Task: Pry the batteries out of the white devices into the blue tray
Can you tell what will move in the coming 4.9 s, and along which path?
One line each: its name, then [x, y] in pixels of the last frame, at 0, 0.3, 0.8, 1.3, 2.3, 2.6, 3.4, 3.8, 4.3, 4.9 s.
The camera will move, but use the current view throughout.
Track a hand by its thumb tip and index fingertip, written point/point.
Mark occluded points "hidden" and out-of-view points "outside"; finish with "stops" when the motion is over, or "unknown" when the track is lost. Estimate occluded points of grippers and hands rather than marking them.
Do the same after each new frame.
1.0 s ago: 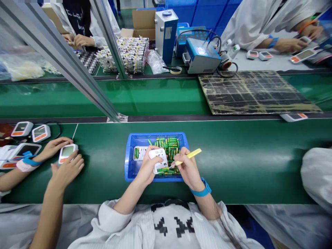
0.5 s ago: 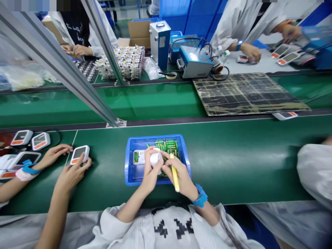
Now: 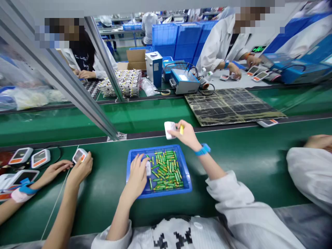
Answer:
yellow-handled pry tool: [182, 129] [173, 113] [174, 115] [189, 159] [180, 191] [174, 209] [192, 184] [189, 178] [190, 172] [173, 117]
white and orange device: [170, 130] [169, 114] [92, 128] stops
white and orange device: [147, 168] [145, 169] [149, 168] [154, 169] [153, 165] [152, 164] [155, 171] [156, 174] [152, 166] [167, 118]
white and orange device: [79, 156] [79, 156] [79, 156] [79, 156] [79, 156] [79, 156] [79, 156] [79, 156] [79, 156] [137, 164]
left hand: [144, 169]/[151, 160] [141, 179]/[153, 164] [149, 174]/[150, 159] [157, 161]/[154, 162] [160, 167]/[156, 164] [159, 166]/[157, 163] unknown
right hand: [168, 131]/[177, 129] [168, 116]/[171, 113] [171, 112]/[170, 116] [178, 155]/[181, 155] [162, 179]/[169, 191] [161, 184]/[165, 198] [173, 176]/[181, 184] [171, 174]/[179, 180] [177, 162]/[175, 163] [165, 120]/[171, 119]

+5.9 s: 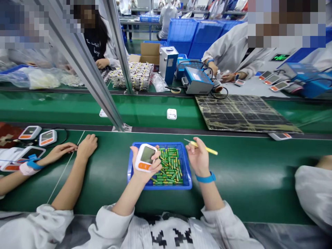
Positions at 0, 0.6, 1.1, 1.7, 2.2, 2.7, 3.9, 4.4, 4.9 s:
yellow-handled pry tool: [203, 147] [192, 171] [188, 178] [195, 170] [192, 178] [186, 163] [184, 164] [171, 169] [194, 115]
white and orange device: [146, 158] [160, 161] [160, 159] [158, 163] [158, 162] [160, 162] [157, 158] [160, 156] [176, 114]
left hand: [133, 142]/[158, 148] [163, 155]/[160, 148] [167, 159]/[162, 151] [161, 163]/[160, 152] [159, 164]/[161, 151] [160, 166]/[163, 153] [165, 165]/[161, 153] [164, 164]/[159, 149] [170, 168]/[158, 148]
right hand: [196, 138]/[194, 141] [174, 165]/[182, 170] [169, 170]/[175, 177] [177, 163]/[185, 171] [173, 169]/[180, 178] [175, 163]/[183, 165] [173, 161]/[180, 165] [159, 172]/[167, 165] [180, 115]/[183, 115]

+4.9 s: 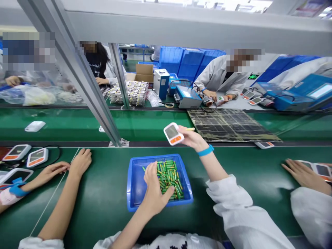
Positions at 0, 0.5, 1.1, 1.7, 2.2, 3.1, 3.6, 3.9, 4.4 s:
yellow-handled pry tool: [189, 130] [171, 122] [170, 124] [182, 153] [185, 154] [183, 154] [180, 150] stops
white and orange device: [174, 133] [166, 124] [160, 128] [126, 146] stops
left hand: [170, 184]/[157, 163] [164, 183]/[164, 166] [164, 184]/[167, 168] [184, 192]/[190, 187] [106, 157]/[105, 150] [99, 155]/[98, 152] [91, 154]/[94, 155] [93, 154]/[94, 156] unknown
right hand: [176, 130]/[179, 130] [164, 125]/[170, 121] [164, 122]/[168, 125] [176, 153]/[176, 152] [178, 152]/[179, 150] [178, 151]/[179, 150] [181, 144]/[176, 145] [180, 142]/[175, 146] [175, 145]/[174, 146]

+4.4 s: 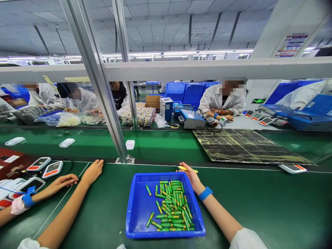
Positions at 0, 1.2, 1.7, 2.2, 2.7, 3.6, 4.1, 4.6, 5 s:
yellow-handled pry tool: [186, 169] [187, 170] [186, 171] [186, 171] [191, 173] stops
right hand: [182, 163]/[181, 165] [184, 167]/[188, 169] [184, 168]/[190, 171] stops

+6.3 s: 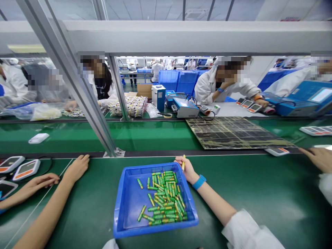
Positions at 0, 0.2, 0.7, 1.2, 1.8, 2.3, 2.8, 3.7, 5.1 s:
left hand: [90, 167]/[96, 167] [93, 168]/[97, 164] [90, 167]/[94, 169] [92, 167]/[101, 164] [93, 165]/[101, 163] [94, 166]/[101, 165] [96, 168]/[105, 164] [98, 167]/[107, 163] [92, 166]/[99, 162]

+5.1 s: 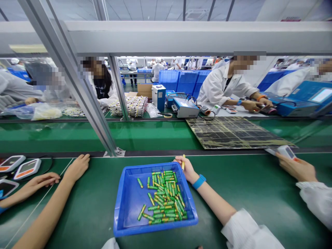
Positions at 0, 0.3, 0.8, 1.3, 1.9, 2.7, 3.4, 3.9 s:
left hand: [92, 166]/[99, 161] [93, 166]/[98, 162] [89, 166]/[94, 165] [91, 167]/[98, 163] [94, 166]/[100, 162] [96, 168]/[102, 161] [97, 166]/[101, 160] [95, 169]/[88, 168]

